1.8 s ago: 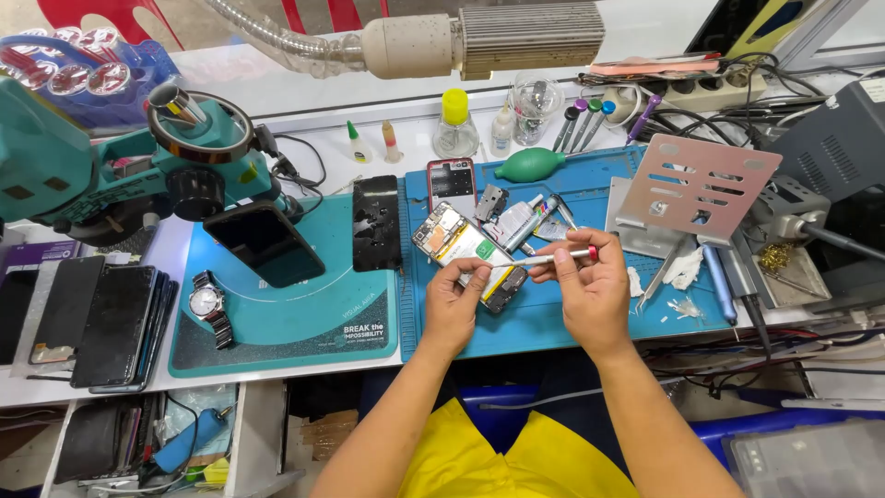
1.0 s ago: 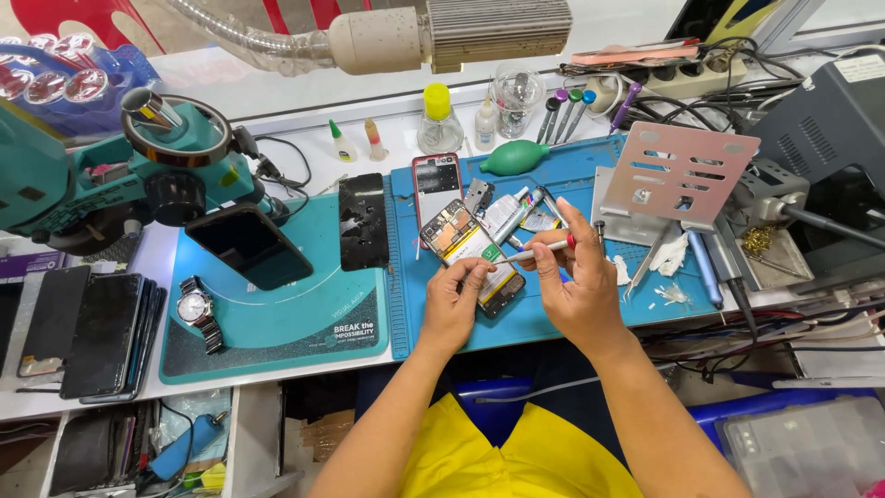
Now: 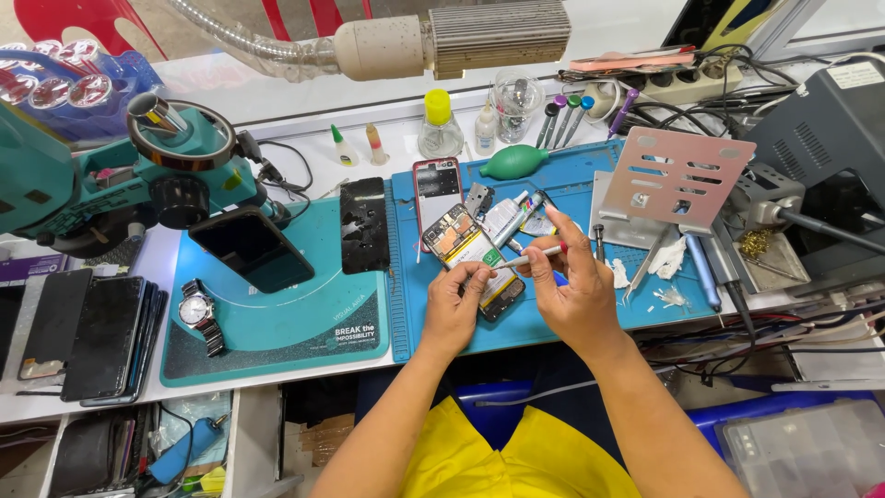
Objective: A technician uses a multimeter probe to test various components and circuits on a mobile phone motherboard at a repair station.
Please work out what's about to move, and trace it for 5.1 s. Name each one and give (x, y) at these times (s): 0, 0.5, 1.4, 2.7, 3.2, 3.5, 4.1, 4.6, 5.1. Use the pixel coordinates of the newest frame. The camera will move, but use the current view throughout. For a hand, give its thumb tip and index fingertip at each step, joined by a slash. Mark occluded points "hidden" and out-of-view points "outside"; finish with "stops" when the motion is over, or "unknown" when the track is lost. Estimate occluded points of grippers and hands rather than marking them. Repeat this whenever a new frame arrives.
silver precision screwdriver with red cap: (535, 256) (536, 256) (540, 267) (560, 270) (558, 268) (557, 269) (545, 272) (546, 283) (543, 282)
left hand: (483, 269)/(494, 276) (487, 271)/(495, 278) (490, 272)/(500, 269) (491, 273)/(499, 263) (494, 278)/(496, 274) (498, 281)/(498, 279) (505, 282)/(506, 276) (489, 270)/(496, 249) (491, 272)/(496, 253)
right hand: (536, 253)/(553, 211) (535, 249)/(553, 213) (534, 264)/(552, 237) (559, 262)/(579, 247) (557, 259)/(576, 246) (553, 258)/(570, 242) (529, 269)/(557, 239) (532, 279)/(556, 256) (529, 282)/(551, 255)

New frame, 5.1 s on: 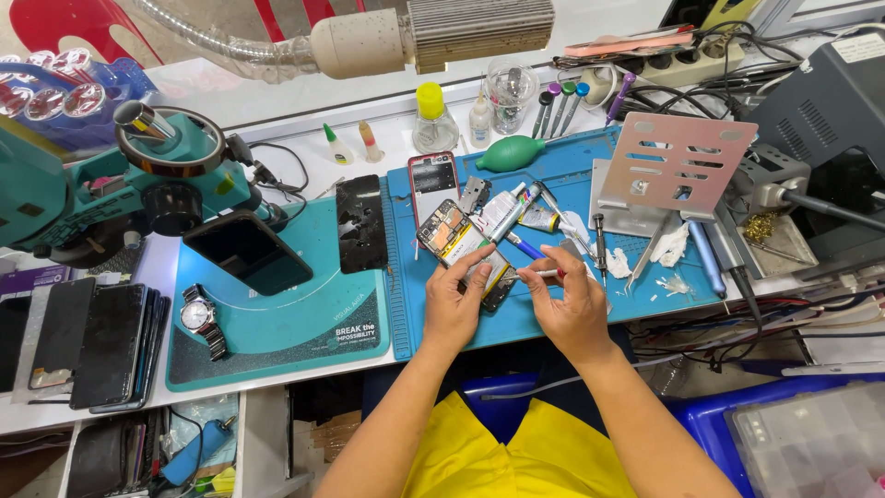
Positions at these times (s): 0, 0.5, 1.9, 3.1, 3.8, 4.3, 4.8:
opened smartphone with exposed battery: (466, 255) (465, 252) (465, 246) (404, 267) (441, 245) stops
silver precision screwdriver with red cap: (541, 274) (538, 276) (534, 261) (454, 217) (545, 237) (527, 246) (525, 250)
left hand: (487, 266)/(492, 246) (492, 289)/(489, 251) (496, 278)/(489, 238) (435, 290)/(420, 253) (460, 258)/(465, 245) (458, 259)/(465, 257) (470, 264)/(472, 261)
right hand: (526, 274)/(548, 246) (519, 275)/(532, 246) (530, 266)/(534, 236) (462, 211)/(456, 206) (560, 225)/(559, 218) (542, 233)/(542, 226) (531, 240)/(536, 236)

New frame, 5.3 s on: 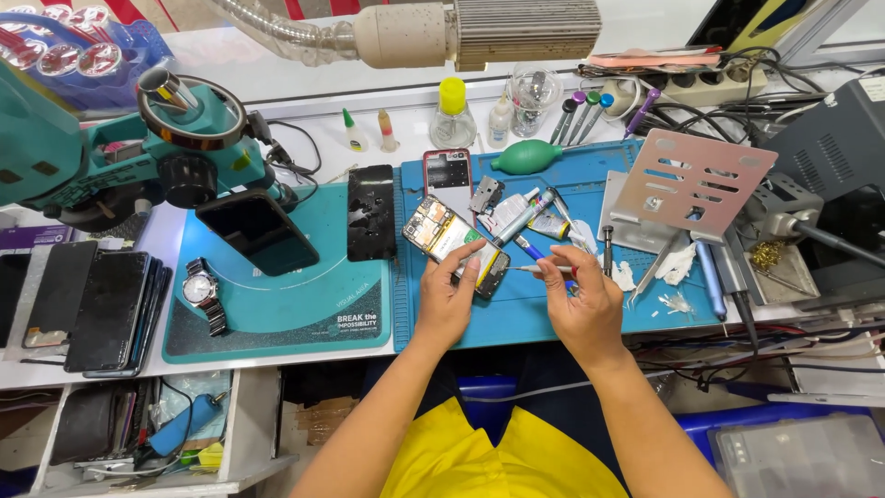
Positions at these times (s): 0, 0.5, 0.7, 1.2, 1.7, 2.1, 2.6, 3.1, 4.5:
opened smartphone with exposed battery: (456, 246) (455, 247) (456, 247) (452, 284) (465, 295) stops
silver precision screwdriver with red cap: (545, 268) (542, 274) (540, 274) (535, 284) (546, 272) (530, 268) (546, 278) (544, 283) (537, 281)
left hand: (473, 262)/(484, 244) (466, 266)/(479, 245) (467, 267)/(479, 244) (465, 306)/(483, 284) (499, 316)/(482, 272) (486, 287)/(454, 261) (493, 327)/(489, 287) (511, 326)/(513, 278) (437, 231)/(433, 229)
right hand: (544, 263)/(552, 252) (541, 268)/(546, 254) (537, 270)/(542, 254) (534, 282)/(535, 250) (552, 277)/(546, 239) (530, 271)/(517, 246) (546, 280)/(557, 240) (547, 281)/(551, 242) (535, 269)/(536, 243)

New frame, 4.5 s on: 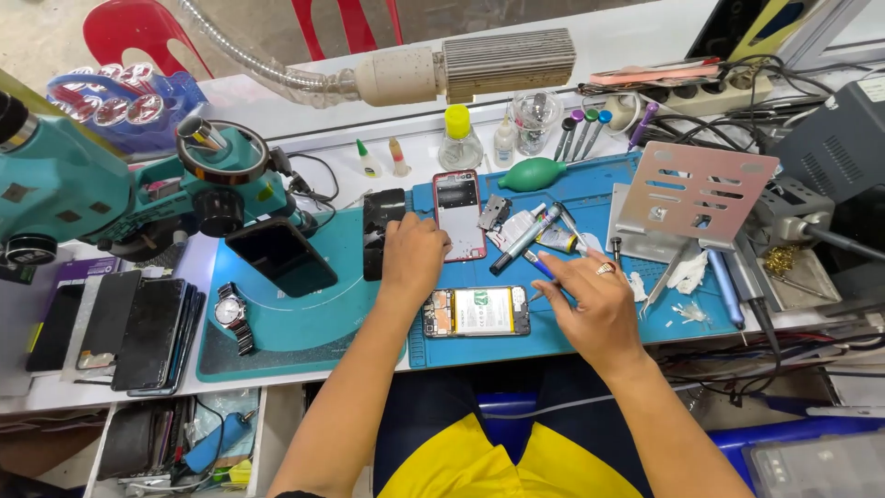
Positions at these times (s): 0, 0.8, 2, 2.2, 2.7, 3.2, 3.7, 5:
silver precision screwdriver with red cap: (541, 292) (570, 270) (570, 275) (578, 265) (572, 264) (558, 278) (576, 269) (575, 272)
left hand: (447, 248)/(444, 246) (474, 251)/(483, 260) (500, 268)/(508, 274) (500, 262)/(510, 267) (509, 268)/(511, 271) (508, 273)/(510, 271) (504, 269)/(507, 267) (504, 272)/(509, 278)
right hand: (539, 281)/(537, 255) (569, 274)/(590, 244) (565, 278)/(595, 253) (571, 264)/(600, 243) (577, 259)/(600, 247) (554, 276)/(581, 255) (570, 268)/(600, 247) (572, 272)/(599, 240)

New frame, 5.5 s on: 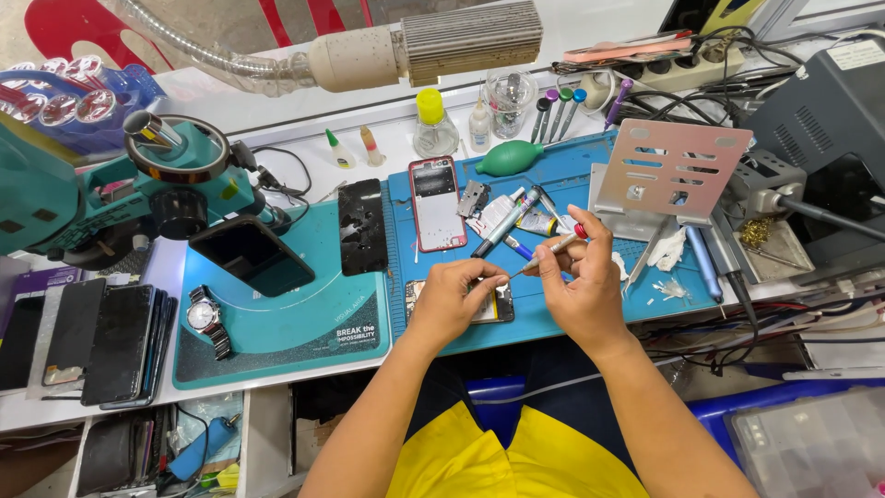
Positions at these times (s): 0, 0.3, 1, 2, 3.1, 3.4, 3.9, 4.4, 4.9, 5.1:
silver precision screwdriver with red cap: (550, 252) (554, 251) (530, 285) (514, 281) (514, 288) (568, 282) (566, 303) (548, 297) (531, 295) (512, 298)
left hand: (501, 275)/(504, 280) (497, 267)/(502, 271) (496, 303)/(492, 303) (497, 306)/(495, 302) (485, 296)/(489, 305) (475, 266)/(493, 284) (490, 273)/(510, 286) (491, 286)/(507, 277) (495, 305)/(496, 293) (495, 305)/(496, 296)
right hand: (545, 249)/(571, 208) (546, 251)/(576, 212) (528, 284)/(536, 249) (506, 283)/(494, 259) (510, 298)/(500, 260) (563, 290)/(598, 257) (556, 309)/(591, 282) (545, 299)/(566, 269) (529, 297)/(536, 268) (514, 302)/(496, 274)

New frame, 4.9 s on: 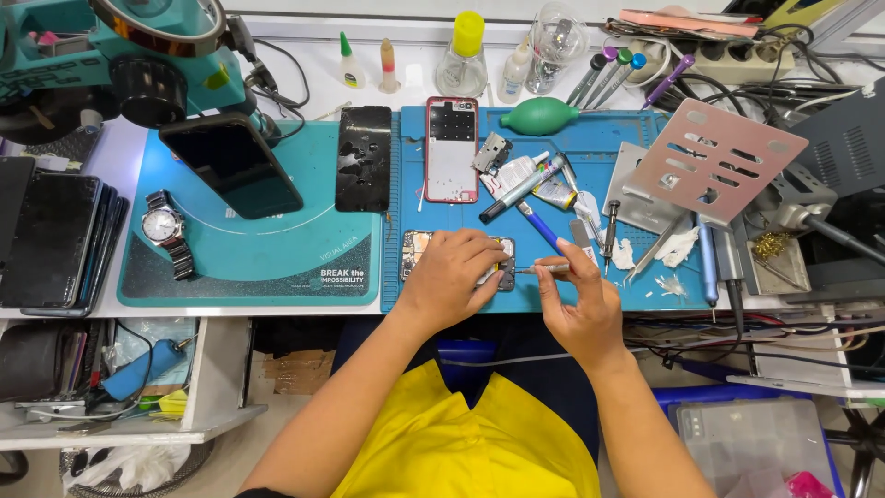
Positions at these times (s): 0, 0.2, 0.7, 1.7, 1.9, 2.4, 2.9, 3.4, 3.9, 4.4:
silver precision screwdriver with red cap: (546, 268) (529, 268) (535, 268) hidden hidden (598, 267) (601, 252) (544, 264) (527, 271) (527, 262)
left hand: (502, 272)/(504, 259) (501, 272)/(504, 262) (436, 189)/(439, 181) (452, 190)/(457, 207) (460, 218)/(473, 239) (503, 223)/(515, 241) (513, 237)/(519, 244) (501, 292)/(499, 250) (482, 252)/(484, 236) (441, 188)/(440, 188)
right hand: (542, 270)/(560, 241) (528, 273)/(519, 240) (538, 258)/(529, 230) (524, 262)/(519, 220) (546, 250)/(567, 211) (588, 266)/(592, 249) (593, 249)/(635, 231) (532, 266)/(538, 237) (515, 269)/(513, 253) (514, 261)/(511, 235)

